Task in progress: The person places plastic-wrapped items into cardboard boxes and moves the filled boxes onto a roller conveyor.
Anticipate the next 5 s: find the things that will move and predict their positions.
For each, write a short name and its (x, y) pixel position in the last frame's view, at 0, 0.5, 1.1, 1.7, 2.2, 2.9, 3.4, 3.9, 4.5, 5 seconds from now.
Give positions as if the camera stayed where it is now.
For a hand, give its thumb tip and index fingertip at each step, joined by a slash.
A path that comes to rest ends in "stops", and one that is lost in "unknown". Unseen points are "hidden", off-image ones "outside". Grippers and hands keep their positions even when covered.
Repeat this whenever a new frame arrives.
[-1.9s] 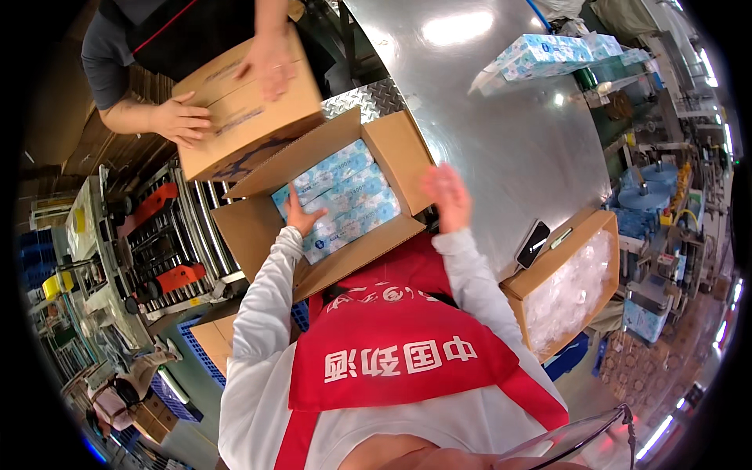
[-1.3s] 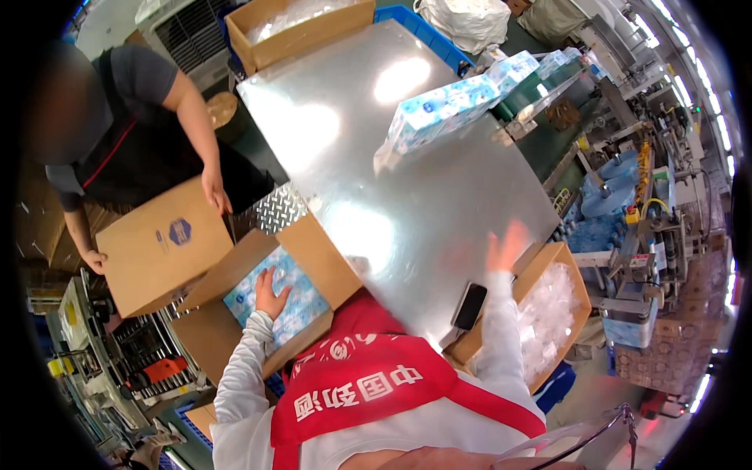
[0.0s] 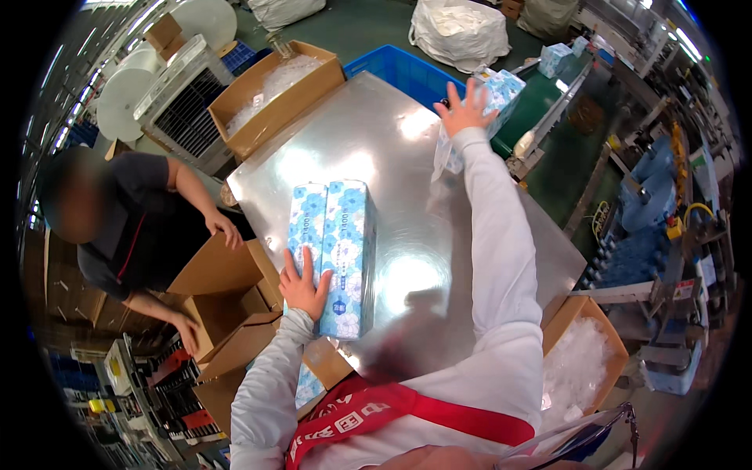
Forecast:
brown cardboard box: (282, 382) (282, 382) (282, 382) (282, 382) (282, 382) (242, 404) (224, 407) (241, 402) (163, 400) (166, 424)
blue floral tissue pack: (307, 235) (327, 304) (314, 326) (215, 384) (240, 370) (238, 370) (238, 370) hidden hidden hidden
blue floral tissue pack: (347, 256) (362, 307) (337, 350) (196, 421) (229, 414) (216, 407) (216, 407) hidden hidden hidden
blue floral tissue pack: (491, 102) (404, 314) (397, 348) (231, 433) (274, 416) (281, 411) (281, 411) hidden hidden hidden
left hand: (328, 276)/(303, 249) (349, 334)/(302, 290) (297, 344)/(304, 318) (226, 394)/(213, 379) (267, 424)/(238, 382) (241, 436)/(232, 420) (275, 396)/(234, 379) (254, 382)/(233, 379) (189, 382)/(176, 379) (242, 418)/(230, 417)
right hand: (434, 113)/(447, 94) (418, 339)/(435, 317) (420, 351)/(423, 329) (341, 348)/(353, 328) (310, 401)/(273, 359) (347, 339)/(363, 317) (261, 349)/(240, 330) (321, 341)/(323, 338) (208, 358)/(212, 345) (251, 370)/(256, 365)

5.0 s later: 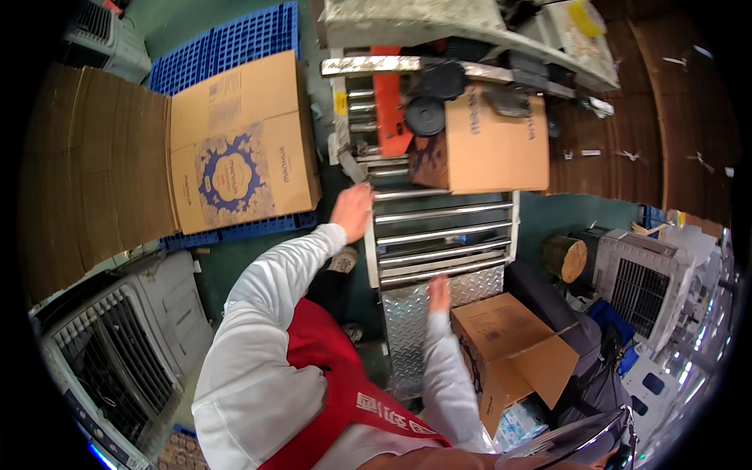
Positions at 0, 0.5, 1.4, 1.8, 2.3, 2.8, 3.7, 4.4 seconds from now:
brown cardboard box: (239, 143) (243, 146) outside outside outside (430, 469) (446, 414) (453, 442)
left hand: (368, 215)/(377, 193) (301, 224)/(309, 201) outside (452, 422)/(463, 392) (431, 401)/(463, 359) (421, 415)/(463, 402) (439, 305)/(471, 295) (449, 365)/(459, 338)
right hand: (437, 281)/(435, 276) (372, 385)/(372, 382) (429, 416)/(464, 417) outside (448, 465)/(459, 453) (433, 417)/(450, 416) (454, 392)/(446, 388) (397, 352)/(410, 339)

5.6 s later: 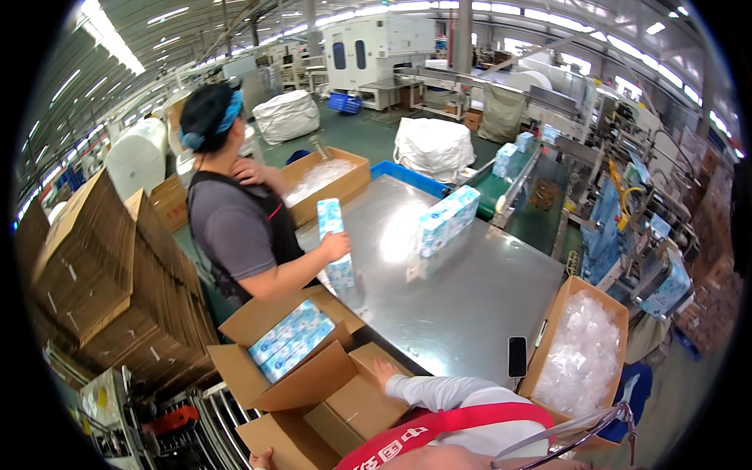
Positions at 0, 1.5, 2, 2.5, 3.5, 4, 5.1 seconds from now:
brown cardboard box: (329, 411) (350, 395) (352, 400) (342, 400) (346, 398) (346, 404) (346, 404)
blue floral tissue pack: hidden hidden hidden (484, 178) (445, 227) (427, 273) (395, 290)
blue floral tissue pack: hidden hidden hidden (509, 155) (509, 155) (509, 155) (428, 221)
left hand: (271, 445)/(259, 438) (302, 430)/(285, 434) (297, 437)/(277, 438) (324, 403)/(294, 396) (408, 345)/(394, 330) (429, 324)/(413, 295) (387, 354)/(346, 324)
right hand: (382, 382)/(376, 359) (408, 363)/(401, 340) (405, 366)/(400, 340) (401, 371)/(397, 344) (419, 282)/(419, 274) (429, 238)/(432, 228) (424, 249)/(416, 214)

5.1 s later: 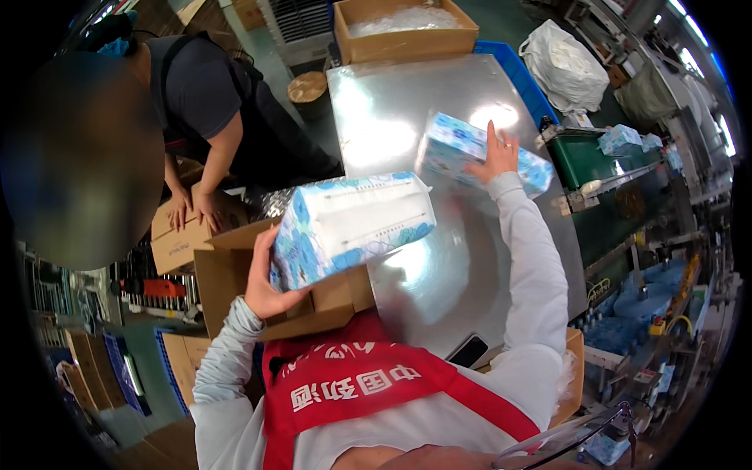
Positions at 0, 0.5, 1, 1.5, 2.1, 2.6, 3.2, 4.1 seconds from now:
blue floral tissue pack: (353, 226) (270, 305) (282, 312) (309, 305) (297, 285) stops
blue floral tissue pack: (484, 153) (287, 186) (262, 283) (292, 266) stops
blue floral tissue pack: (619, 140) (619, 140) (619, 140) (619, 140) (446, 210) (254, 266) (287, 250) (288, 239)
left hand: (307, 286)/(281, 226) (270, 323)/(270, 285) (308, 328)/(311, 300) (309, 321)/(305, 290) (423, 256)/(434, 208) (248, 296)/(260, 280) (298, 300)/(307, 254) (282, 280)/(268, 264)
right hand: (474, 169)/(489, 123) (341, 231)/(349, 194) (318, 298)/(291, 272) (382, 217)/(378, 204) (440, 258)/(448, 238) (489, 402)/(512, 405) (497, 424)/(506, 423) (306, 289)/(306, 272)

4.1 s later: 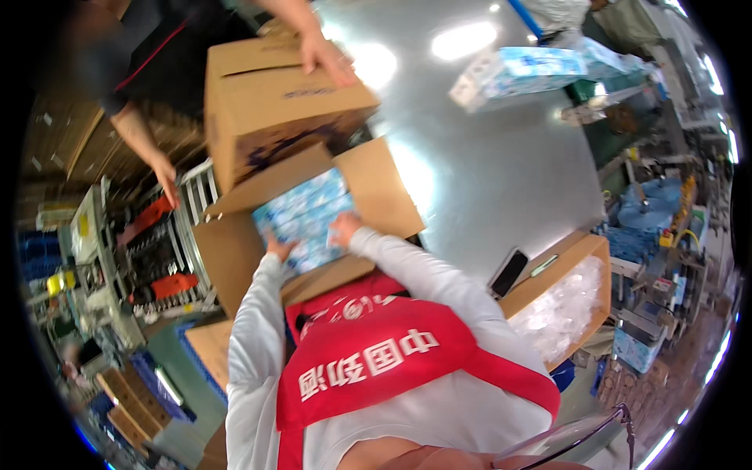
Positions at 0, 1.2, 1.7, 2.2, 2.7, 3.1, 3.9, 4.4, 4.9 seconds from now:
blue floral tissue pack: (529, 70) (456, 92) (450, 113) (450, 113) (450, 113) (450, 113) (454, 170) (455, 174) (290, 204)
blue floral tissue pack: (605, 61) (551, 69) (507, 82) (487, 125) (486, 133) (486, 133) (491, 192) (499, 192) (304, 252)
blue floral tissue pack: hidden (613, 63) (613, 63) (613, 63) (556, 75) (524, 99) (537, 198) (547, 205) (306, 296)
small clear plastic packet: (335, 233) (361, 186) (338, 201) (321, 205) (317, 192) hidden hidden hidden hidden
left hand: (310, 233)/(290, 220) (483, 148)/(469, 111) (344, 226)/(342, 201) (312, 196)/(320, 203) (316, 201)/(318, 198) (550, 287)/(561, 253) (465, 183)/(436, 151) (463, 203)/(451, 162) (243, 203)/(247, 185)
right hand: (339, 235)/(336, 219) (527, 74)/(542, 56) (496, 135)/(502, 97) (481, 194)/(485, 155) (510, 63)/(525, 53) (503, 95)/(511, 78) (525, 219)/(520, 214) (528, 226)/(528, 210) (415, 289)/(422, 291)

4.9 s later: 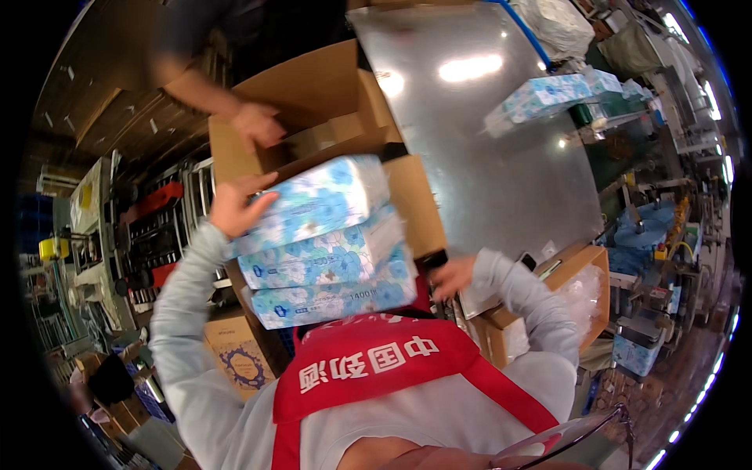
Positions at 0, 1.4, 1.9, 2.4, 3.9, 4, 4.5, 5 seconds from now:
brown cardboard box: (341, 241) (299, 231) (268, 245) (274, 247) (124, 278) (124, 278) (124, 278) hidden
brown cardboard box: (239, 355) (239, 355) (239, 355) (239, 355) (214, 356) (216, 356) (198, 381) (172, 375)
blue floral tissue pack: (323, 256) (302, 220) (302, 220) hidden hidden hidden hidden hidden
blue floral tissue pack: (335, 300) (306, 238) (306, 238) hidden hidden hidden hidden hidden
left hand: (262, 200)/(266, 180) (291, 278)/(266, 231) (288, 237)/(262, 233) (284, 229)/(262, 223) (263, 319)/(255, 312) (265, 322)/(257, 318) (234, 375)/(218, 374) (148, 434)/(152, 422)
right hand: (434, 293)/(438, 297) (331, 225)/(332, 188) (346, 197)/(353, 167) (392, 211)/(400, 205) (382, 272)/(392, 267) (370, 265)/(378, 263) (356, 256)/(358, 253) (263, 266)/(234, 236)

